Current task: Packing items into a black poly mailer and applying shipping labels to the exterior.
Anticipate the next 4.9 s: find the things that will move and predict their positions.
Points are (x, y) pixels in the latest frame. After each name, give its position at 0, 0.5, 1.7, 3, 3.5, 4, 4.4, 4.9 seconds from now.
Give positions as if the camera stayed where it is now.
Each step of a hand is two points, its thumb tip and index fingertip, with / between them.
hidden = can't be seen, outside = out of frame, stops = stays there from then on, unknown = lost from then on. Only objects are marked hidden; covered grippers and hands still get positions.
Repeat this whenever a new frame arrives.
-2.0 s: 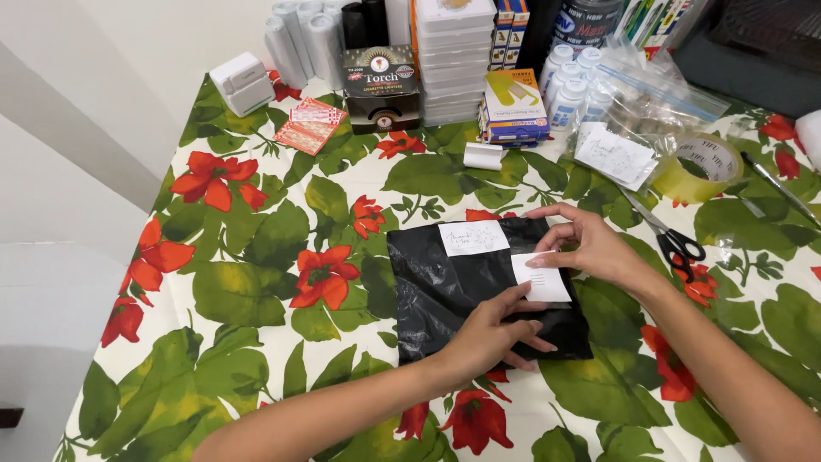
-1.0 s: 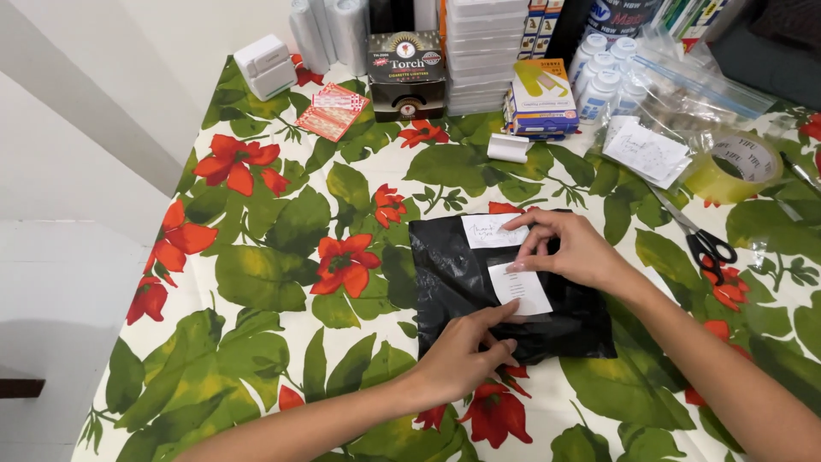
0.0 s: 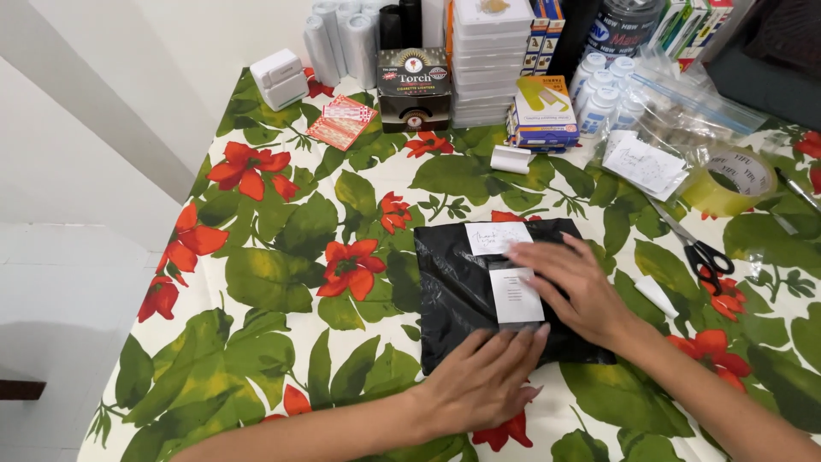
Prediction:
black poly mailer: (512, 294) (507, 295) (502, 237) (509, 231) (509, 231) (505, 236) (510, 239) (518, 242)
white printed shipping label: (516, 295) (513, 301) (527, 236) stops
roll of clear packing tape: (729, 181) (729, 181) (715, 187) (746, 217) (738, 212) stops
strip of clear tape: hidden hidden hidden hidden (807, 242) (607, 204) (611, 220) (647, 205)
left hand: (538, 385)/(547, 333) (534, 433)/(527, 334) (418, 203)/(410, 178) (699, 258)/(748, 221) (668, 253)/(707, 199) (454, 316)/(421, 243) (462, 305)/(444, 260) (482, 384)/(490, 313)
right hand: (527, 283)/(512, 256) (510, 337)/(488, 282) (682, 195)/(709, 152) (761, 266)/(774, 263) (703, 310)/(808, 238) (584, 284)/(614, 208) (602, 288)/(615, 220) (620, 266)/(649, 199)

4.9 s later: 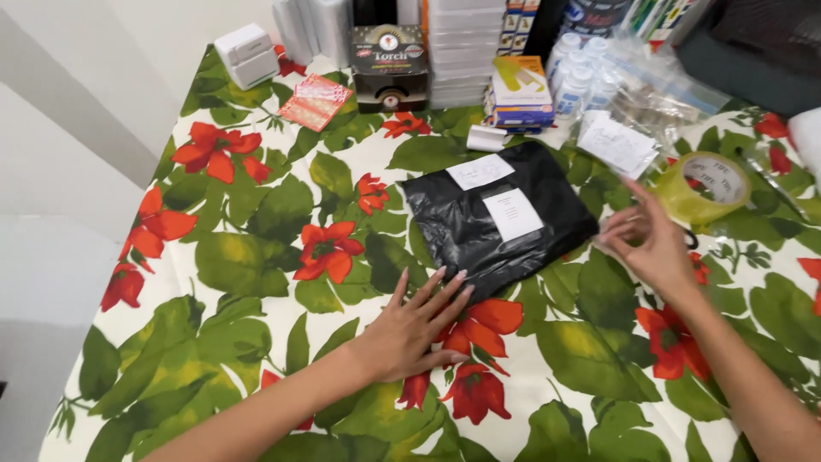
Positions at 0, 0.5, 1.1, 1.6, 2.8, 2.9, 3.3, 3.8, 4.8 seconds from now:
black poly mailer: (498, 219) (494, 219) (498, 217) (499, 216) (519, 288) (504, 271) (482, 253) stops
strip of clear tape: (622, 181) (500, 263) (519, 238) (591, 200) hidden hidden (526, 147) (444, 126) (416, 156)
left hand: (464, 361)/(471, 291) (444, 336)/(449, 285) (471, 290)/(466, 290) (504, 289)/(492, 279) (454, 241)/(440, 244) (440, 213)/(424, 220) (406, 202)/(403, 204) (403, 205)/(401, 193) (388, 209)/(390, 211)
right hand: (597, 242)/(624, 176) (511, 261)/(506, 252) (532, 277)/(521, 253) (584, 239)/(602, 217) (642, 228)/(633, 147) (601, 198)/(590, 138) (539, 174)/(529, 148) (461, 198)/(450, 129) (449, 202)/(423, 164)

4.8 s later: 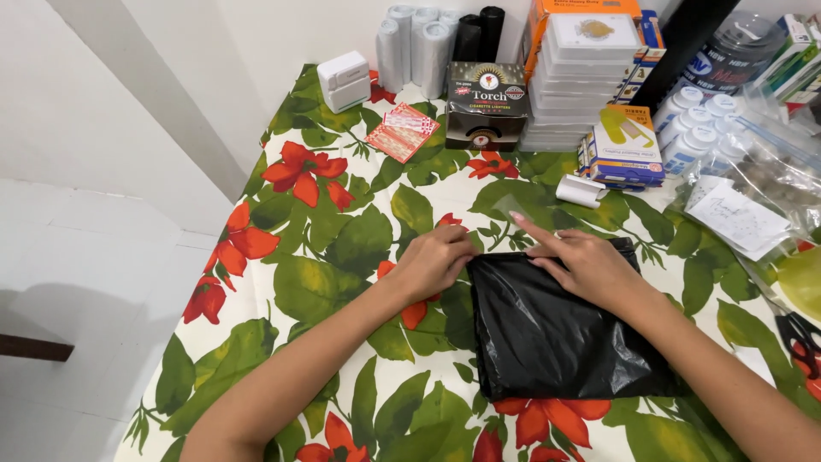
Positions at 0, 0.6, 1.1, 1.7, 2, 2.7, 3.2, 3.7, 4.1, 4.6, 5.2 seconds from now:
black poly mailer: (571, 321) (573, 322) (572, 321) (574, 322) (571, 321) (574, 321) (571, 321) (570, 318) (567, 321) (569, 319) (554, 304)
strip of clear tape: (509, 208) (521, 200) (533, 176) (517, 184) (525, 171) (502, 189) (509, 200) (507, 243) (497, 243) (486, 237) (486, 237)
left hand: (468, 256)/(469, 258) (510, 313)/(503, 262) (492, 260)/(482, 247) (492, 247)/(494, 235) (488, 246)/(495, 235) (488, 237)/(483, 225) (487, 245)/(484, 243) (482, 245)/(482, 243) (476, 246)/(477, 245) (476, 244)/(477, 243) (468, 231)/(469, 230)
right hand: (539, 261)/(518, 219) (535, 242)/(534, 199) (529, 250)/(541, 176) (525, 257)/(523, 181) (528, 230)/(527, 170) (514, 253)/(504, 186) (524, 228)/(523, 198) (500, 237)/(501, 234) (495, 252)/(494, 234) (493, 256)/(485, 230) (489, 260)/(473, 197)

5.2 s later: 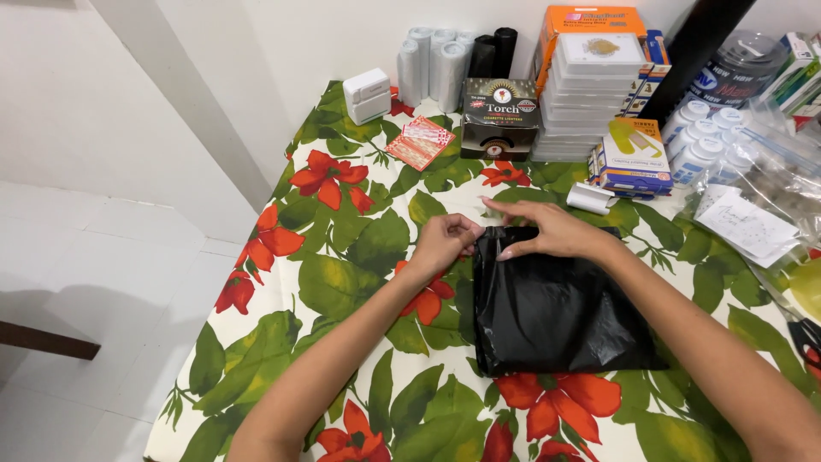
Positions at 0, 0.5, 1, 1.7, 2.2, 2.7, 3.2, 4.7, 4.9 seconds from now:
black poly mailer: (561, 302) (558, 301) (560, 300) (561, 302) (560, 304) (556, 307) (554, 306) (578, 303) (582, 304)
left hand: (479, 233)/(479, 233) (473, 232)/(475, 232) (472, 230)/(474, 230) (478, 231)/(478, 229) (477, 231)/(477, 229) (471, 229)/(471, 229) (502, 235)/(493, 228) (599, 245)/(593, 234) (597, 244)/(591, 234)
right hand: (498, 259)/(483, 201) (498, 235)/(504, 210) (495, 239)/(490, 217) (493, 236)/(488, 223) (492, 232)/(492, 231) (513, 235)/(514, 232) (601, 241)/(599, 231) (639, 250)/(637, 229) (637, 245)/(640, 233)

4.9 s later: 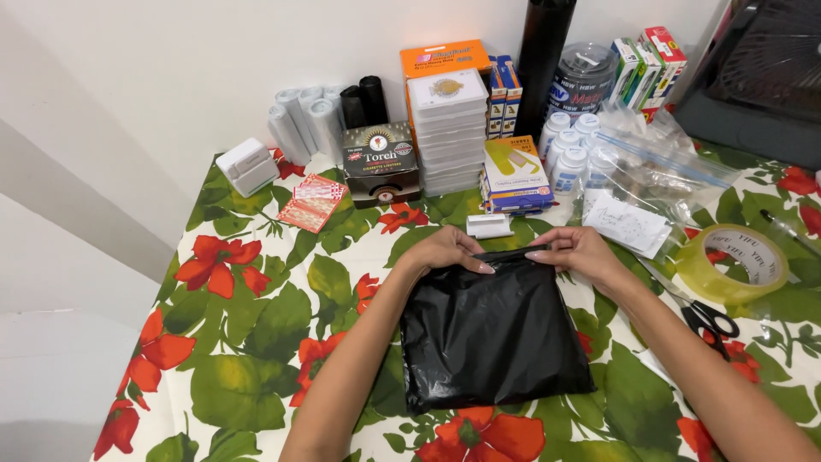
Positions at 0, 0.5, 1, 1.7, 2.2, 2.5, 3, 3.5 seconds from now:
left hand: (490, 271)/(487, 259) (492, 258)/(491, 257) (484, 270)/(482, 255) (510, 261)/(507, 248) (500, 261)/(502, 247) (498, 259)/(503, 249) (513, 247)/(507, 251) (514, 252)/(510, 253)
right hand: (532, 260)/(533, 246) (527, 261)/(523, 249) (526, 258)/(528, 254) (535, 264)/(533, 247) (545, 260)/(539, 245) (547, 257)/(539, 245) (547, 258)/(540, 247) (551, 249)/(542, 245)

